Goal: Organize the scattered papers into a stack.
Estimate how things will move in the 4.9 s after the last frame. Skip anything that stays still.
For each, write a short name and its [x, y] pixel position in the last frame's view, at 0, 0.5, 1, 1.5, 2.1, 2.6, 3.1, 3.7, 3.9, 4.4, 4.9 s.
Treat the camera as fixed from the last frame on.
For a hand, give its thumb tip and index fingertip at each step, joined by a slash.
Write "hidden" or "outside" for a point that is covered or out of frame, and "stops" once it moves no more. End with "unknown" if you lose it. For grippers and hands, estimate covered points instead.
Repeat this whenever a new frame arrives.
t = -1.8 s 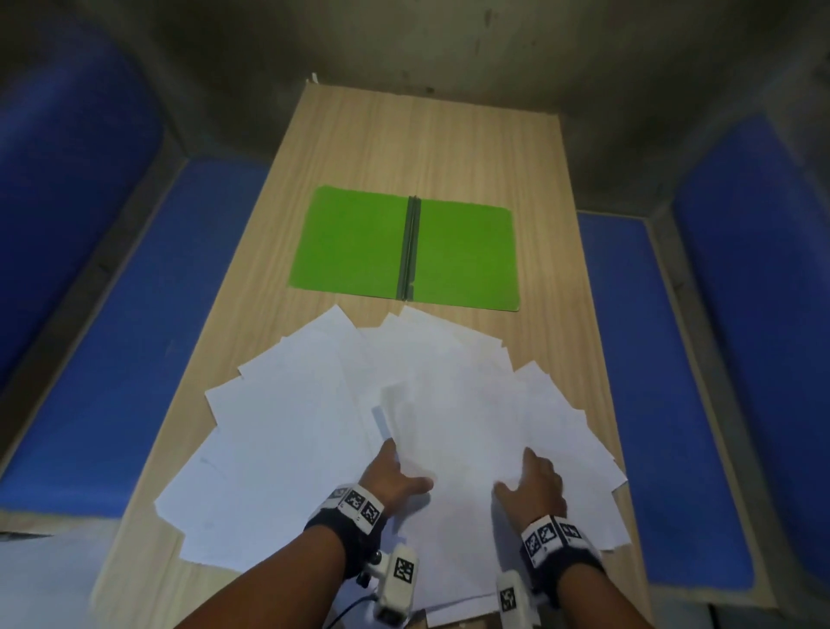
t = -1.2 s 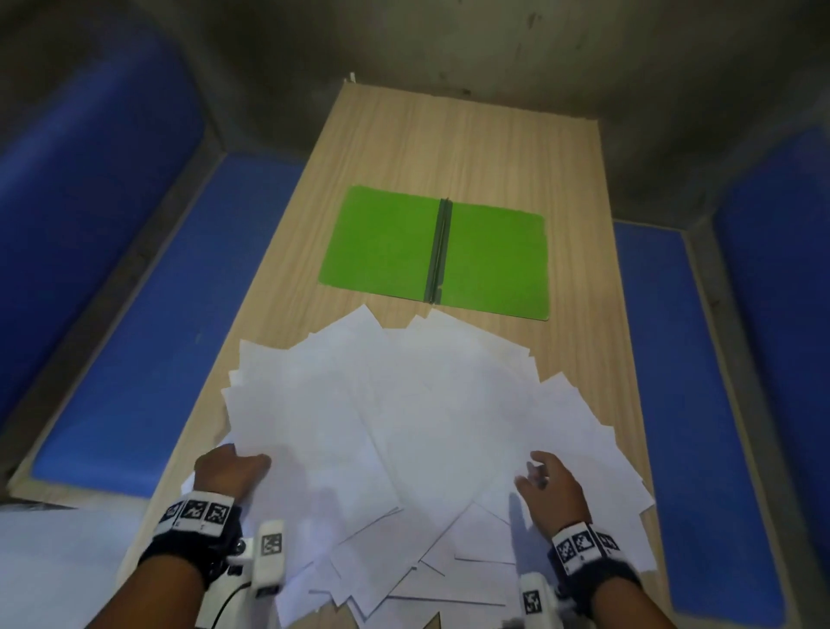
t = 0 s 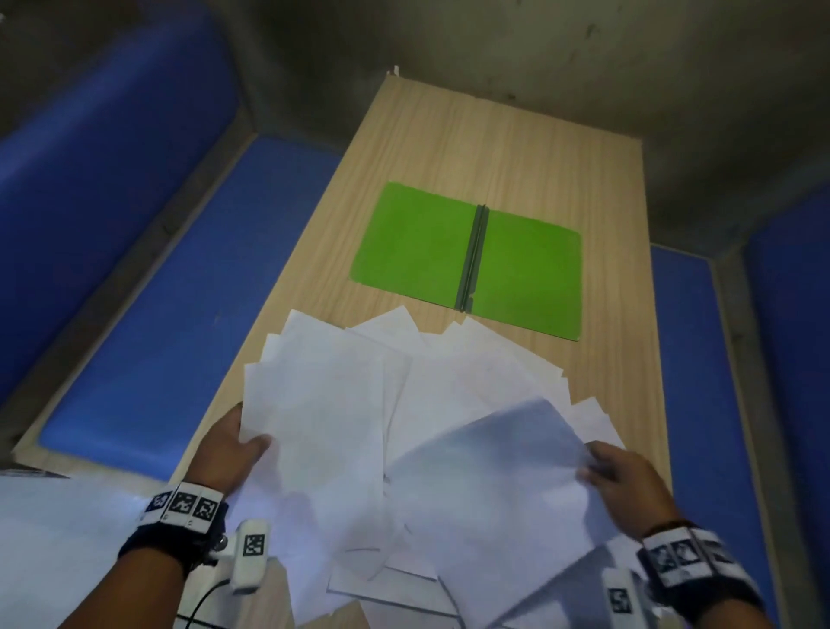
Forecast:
stack of white papers: [315, 454] [376, 497] [326, 495] [278, 461] [387, 477] [410, 512] [408, 512] [404, 493] [412, 494] [310, 461] [313, 465]
loose white paper sheets: [493, 493] [522, 414] [478, 420] [436, 415] [446, 457] [539, 436] [539, 436] [539, 436] [539, 436] [527, 455] [497, 452]
left hand: [265, 439]/[264, 407] [337, 433]/[340, 440] [277, 508]/[272, 464] [237, 483]/[220, 446] [349, 463]/[358, 439] [355, 514]/[354, 494] [354, 477]/[365, 498] [366, 521]/[359, 496] [369, 527]/[366, 494] [278, 488]/[261, 455] [272, 499]/[243, 463]
right hand: [582, 478]/[573, 473] [441, 407]/[415, 398] [434, 414]/[459, 384] [490, 407]/[489, 394] [517, 448]/[545, 457] [501, 510]/[512, 494] [503, 460]/[485, 445] [497, 477]/[491, 482] [493, 482]/[488, 475] [520, 481]/[570, 472] [561, 460]/[571, 414]

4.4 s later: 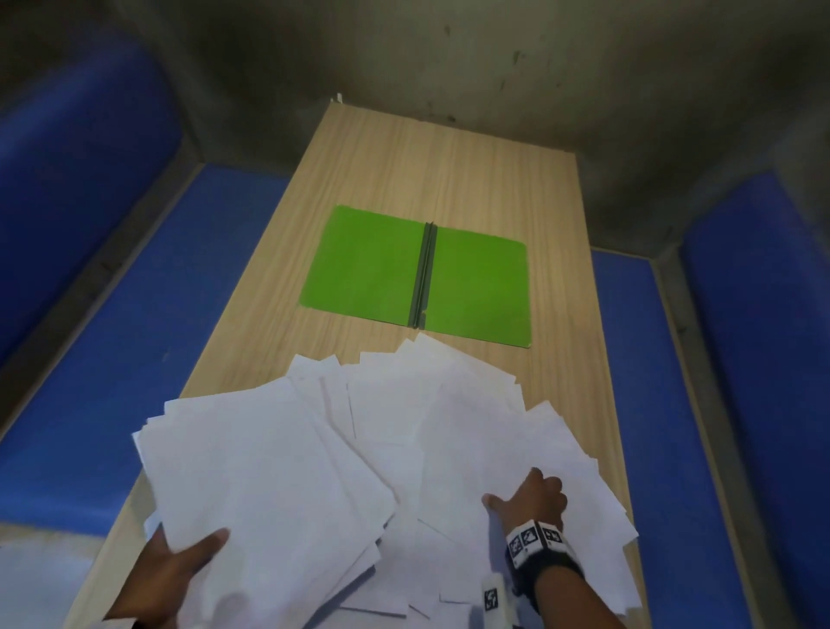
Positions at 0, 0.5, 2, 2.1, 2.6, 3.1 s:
stack of white papers: [259, 499] [262, 503] [340, 518] [341, 519] [333, 524] [341, 502]
loose white paper sheets: [486, 467] [458, 466] [632, 521] [690, 521] [482, 456] [511, 457]
left hand: [226, 532]/[209, 498] [220, 545]/[188, 510] [295, 551]/[274, 521] [296, 548]/[276, 519] [297, 547]/[289, 522] [312, 543]/[282, 506]
right hand: [482, 494]/[530, 478] [521, 468]/[528, 421] [713, 579]/[712, 554] [771, 584]/[780, 564] [507, 499]/[516, 472] [419, 474]/[434, 488]

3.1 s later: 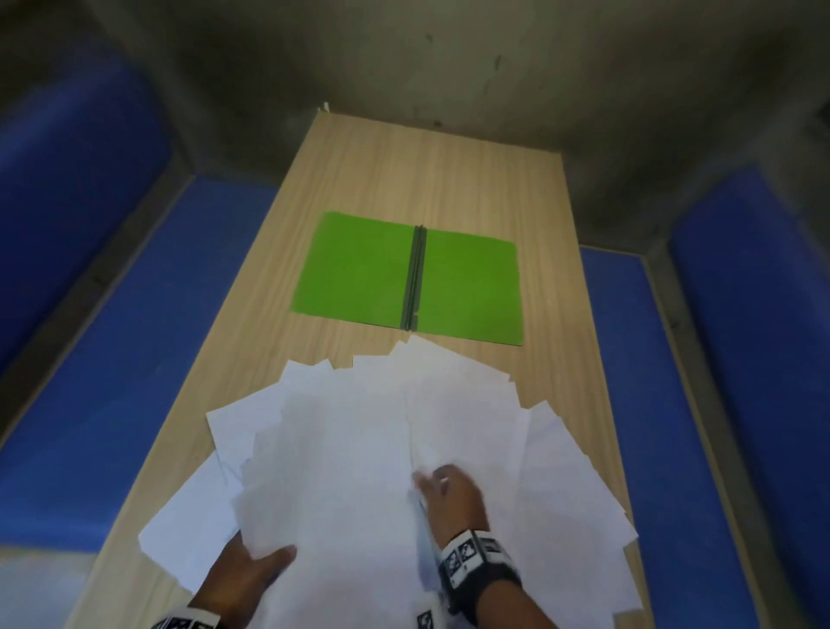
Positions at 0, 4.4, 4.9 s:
stack of white papers: [337, 506] hidden [208, 474]
loose white paper sheets: [506, 454] [390, 508] [431, 465]
right hand: [415, 474]/[430, 488] [402, 511]/[407, 468] [497, 492]/[502, 459]

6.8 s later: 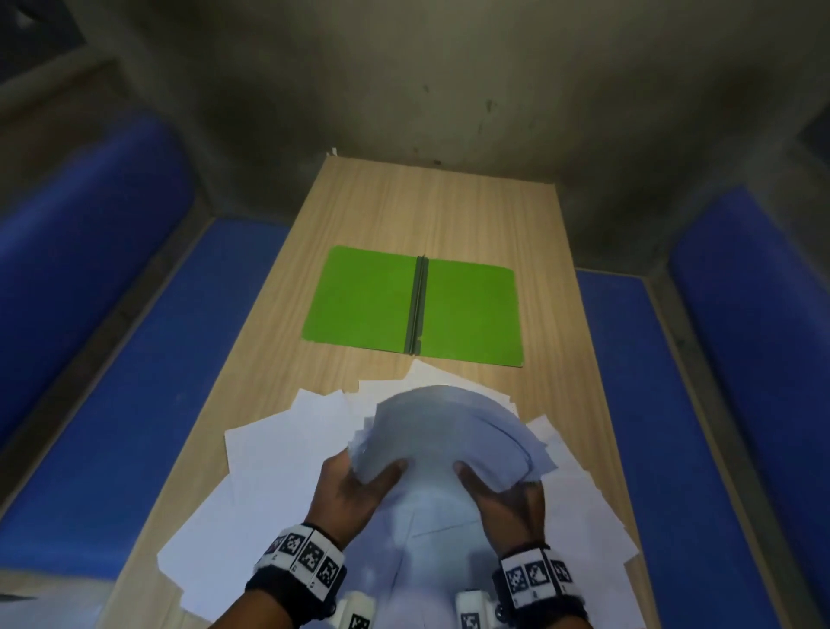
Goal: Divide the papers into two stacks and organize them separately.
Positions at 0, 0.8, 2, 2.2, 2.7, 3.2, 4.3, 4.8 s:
stack of white papers: [438, 460] [438, 467] [440, 453] [438, 451] [435, 436] [440, 437] [272, 467] [198, 507]
loose white paper sheets: [428, 551] [428, 551] [428, 551] [428, 551] [428, 551] [428, 551] [428, 551] [334, 487]
left hand: [409, 461]/[396, 450] [383, 412]/[383, 427] [405, 480]/[380, 410] [402, 451]/[376, 418] [408, 447]/[394, 425] [409, 460]/[394, 431] [225, 485]/[214, 514] unknown
right hand: [458, 460]/[489, 437] [507, 430]/[510, 434] [544, 410]/[528, 415] [477, 452]/[509, 398] [458, 437]/[466, 424] [462, 452]/[481, 430] [350, 458]/[372, 444] [348, 500]/[360, 480]

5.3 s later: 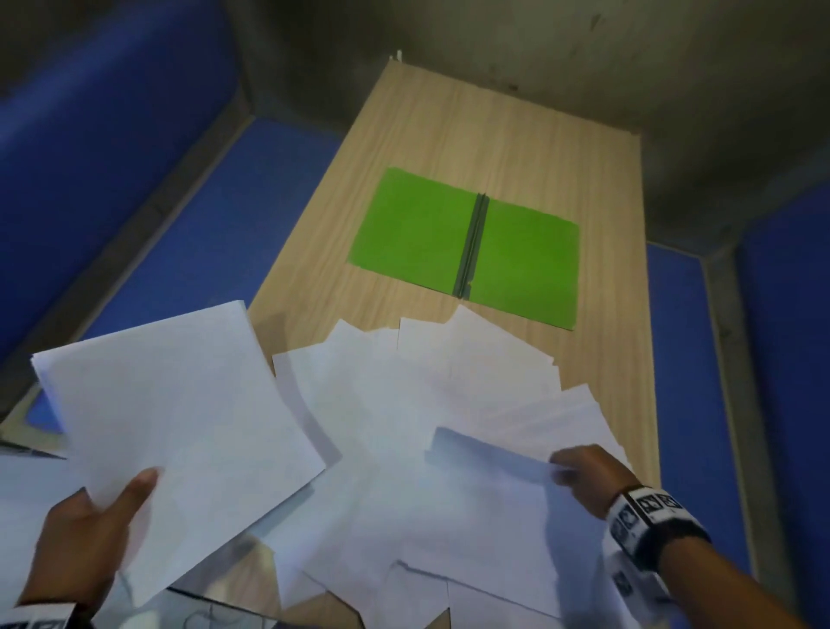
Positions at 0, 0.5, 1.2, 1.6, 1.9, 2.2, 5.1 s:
stack of white papers: [175, 434] [220, 449] [221, 471] [192, 452] [190, 446] [198, 452] [244, 429]
loose white paper sheets: [486, 499] [485, 495] [548, 429] [368, 469] [356, 468] [387, 427] [507, 483]
left hand: [146, 471]/[133, 477] [184, 478]/[173, 487] [183, 496]/[170, 518] [186, 494]/[169, 512] [183, 491]/[168, 506] [170, 482]/[158, 499] [202, 457]/[186, 478]
right hand: [574, 478]/[568, 483] [556, 512]/[541, 463] [607, 439]/[606, 420] [375, 468]/[394, 431] [383, 455]/[386, 431] [422, 400]/[435, 381] [565, 455]/[547, 436]

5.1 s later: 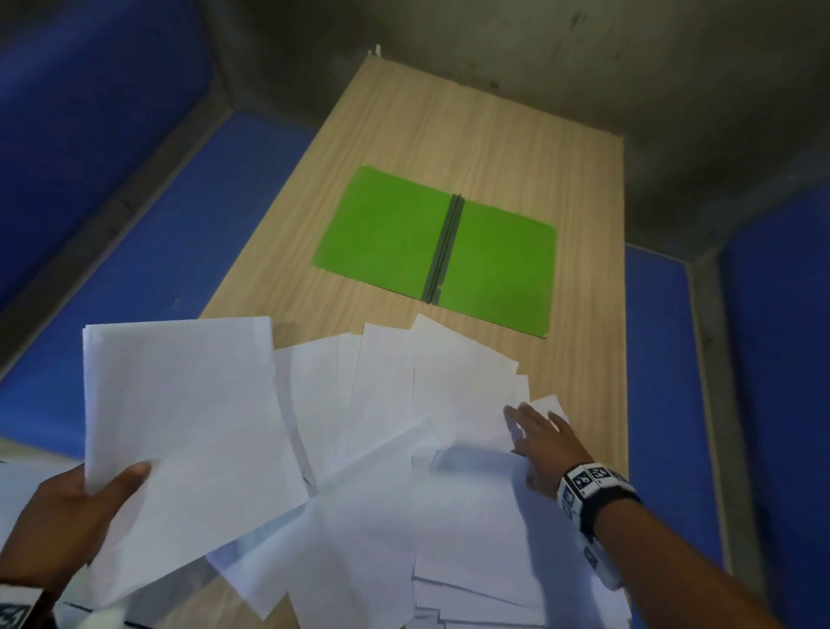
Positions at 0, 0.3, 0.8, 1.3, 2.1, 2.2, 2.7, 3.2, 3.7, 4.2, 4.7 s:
stack of white papers: [188, 441] [230, 445] [300, 453] [320, 451] [379, 500] [370, 502] [294, 453] [238, 452] [251, 451] [253, 444] [239, 452]
loose white paper sheets: [467, 499] [473, 503] [505, 524] [652, 440] [496, 435] [496, 435] [477, 467] [442, 489] [449, 492] [476, 478] [580, 441]
left hand: [136, 473]/[120, 495] [189, 457]/[181, 475] [255, 467]/[247, 492] [280, 463]/[276, 473] [328, 477]/[319, 467] [342, 512]/[327, 479] [245, 482]/[240, 451] [190, 490]/[183, 458] [211, 483]/[202, 451] [212, 469]/[189, 444] [193, 490]/[183, 456]
right hand: [529, 470]/[512, 450] [524, 473]/[506, 451] [553, 479]/[558, 482] [716, 467]/[721, 440] [459, 489]/[488, 458] [439, 490]/[464, 448] [481, 485]/[536, 457] [526, 454]/[530, 438] [487, 538]/[500, 527] [499, 473]/[545, 460] [620, 461]/[625, 476]

